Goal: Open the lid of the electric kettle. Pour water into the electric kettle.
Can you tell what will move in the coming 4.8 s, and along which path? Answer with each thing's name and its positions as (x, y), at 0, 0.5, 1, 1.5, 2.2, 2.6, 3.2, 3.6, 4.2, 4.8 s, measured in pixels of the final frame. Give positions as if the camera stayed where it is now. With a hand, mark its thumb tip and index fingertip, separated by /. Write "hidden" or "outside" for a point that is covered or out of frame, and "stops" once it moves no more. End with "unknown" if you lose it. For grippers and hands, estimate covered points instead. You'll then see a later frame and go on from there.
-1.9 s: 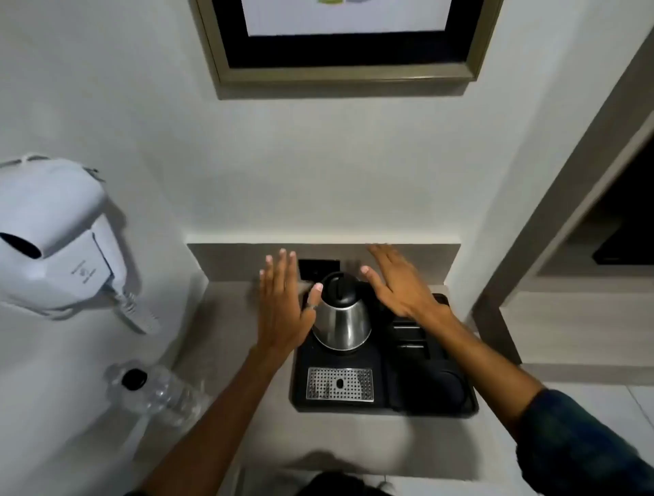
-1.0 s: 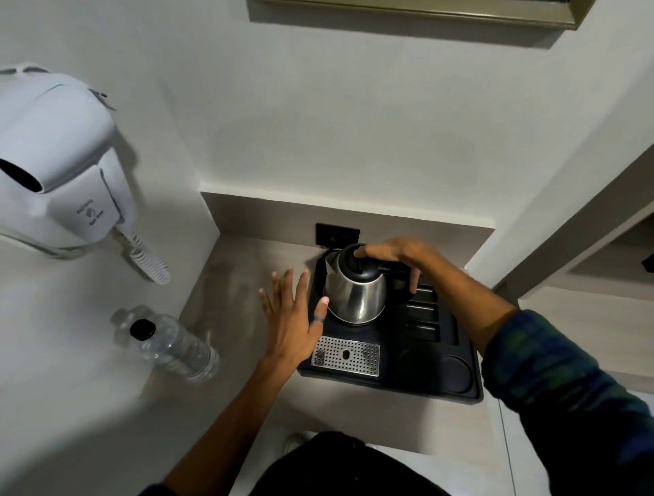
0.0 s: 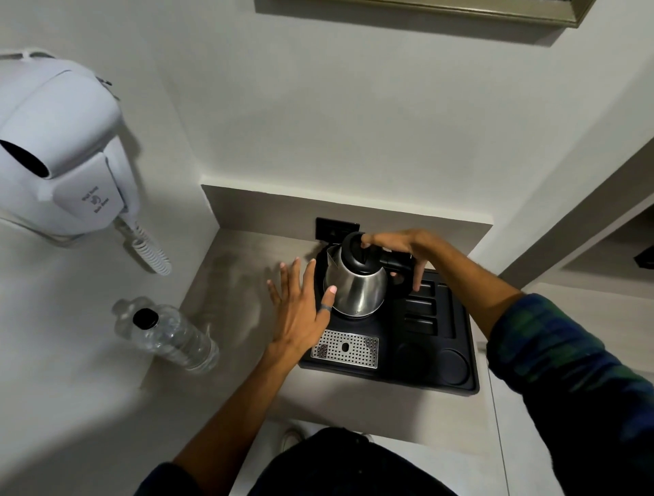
steel electric kettle with black lid and handle: (358, 282) (357, 282) (354, 280) (287, 303) (241, 310) (243, 311) (246, 309) stops
black bottle cap: (145, 318) (145, 318) (145, 318) (145, 318) (145, 318) (141, 318) (220, 352) (258, 369) stops
left hand: (330, 288)/(310, 263) (326, 293)/(304, 261) (310, 307)/(284, 275) (264, 326)/(235, 300) (146, 325)/(135, 311) (158, 317)/(122, 311) (246, 340)/(238, 326) (274, 365)/(243, 346) (206, 325)/(158, 323) (208, 356)/(181, 310)
right hand: (358, 245)/(378, 259) (386, 237)/(389, 277) (389, 232)/(389, 272) (317, 228)/(319, 259) (271, 257)/(277, 283) (273, 258)/(269, 283) (272, 259)/(267, 282) (270, 258)/(273, 283) stops

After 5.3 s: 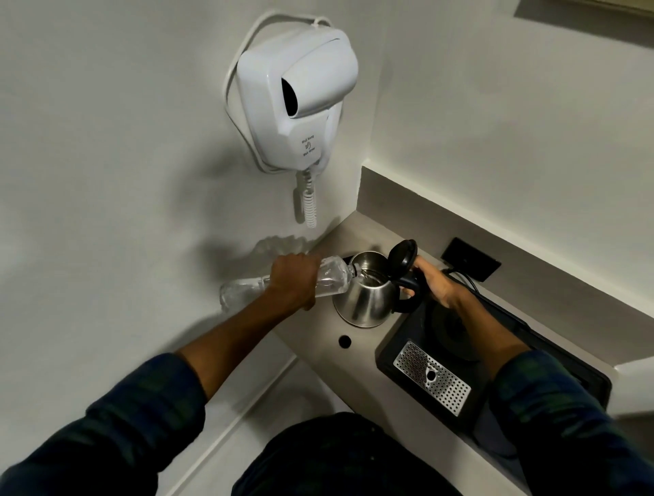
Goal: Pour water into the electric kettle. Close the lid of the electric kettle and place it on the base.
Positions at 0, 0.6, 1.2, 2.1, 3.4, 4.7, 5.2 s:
steel electric kettle with black lid and handle: (365, 292) (365, 293) (365, 292) (362, 292) (361, 290) (364, 291) (401, 277)
clear plastic water bottle: (288, 284) (293, 285) (302, 283) (296, 280) stops
black bottle cap: (344, 342) (344, 342) (344, 342) (344, 342) (346, 341) (290, 250) (290, 252)
left hand: (307, 304)/(313, 260) (317, 309)/(320, 261) (325, 306)/(322, 255) (320, 288)/(288, 258) (348, 351)/(340, 322) (303, 253)/(289, 239) (393, 263)/(370, 216)
right hand: (408, 254)/(391, 272) (408, 254)/(393, 275) (408, 254)/(395, 274) (407, 253)/(394, 278) (360, 264)/(388, 278) (403, 305)/(394, 287) (449, 293)/(442, 272)

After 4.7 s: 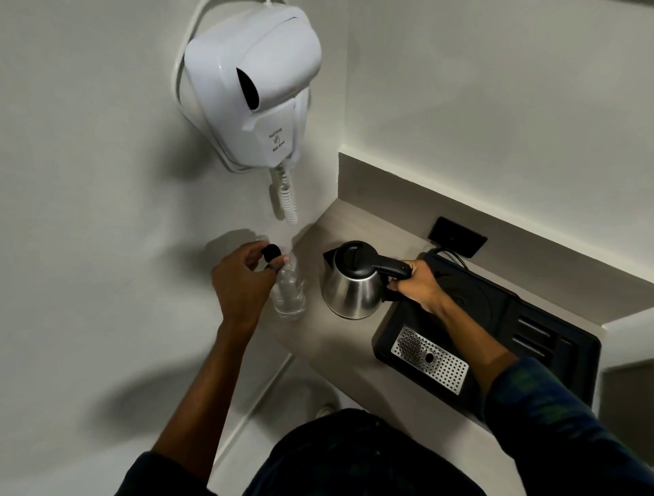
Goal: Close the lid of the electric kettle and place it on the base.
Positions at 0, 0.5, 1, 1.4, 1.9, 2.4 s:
steel electric kettle with black lid and handle: (354, 283) (390, 265) (475, 288) (470, 294) stops
left hand: (286, 254)/(269, 241) (380, 256)/(351, 209) (431, 255)/(422, 211) (440, 252)/(431, 212) (438, 259)/(429, 223) (431, 262)/(426, 227)
right hand: (394, 292)/(384, 276) (440, 276)/(430, 255) (526, 316)/(526, 297) (526, 318)/(522, 305) (521, 314)/(521, 311) (553, 307)/(532, 308)

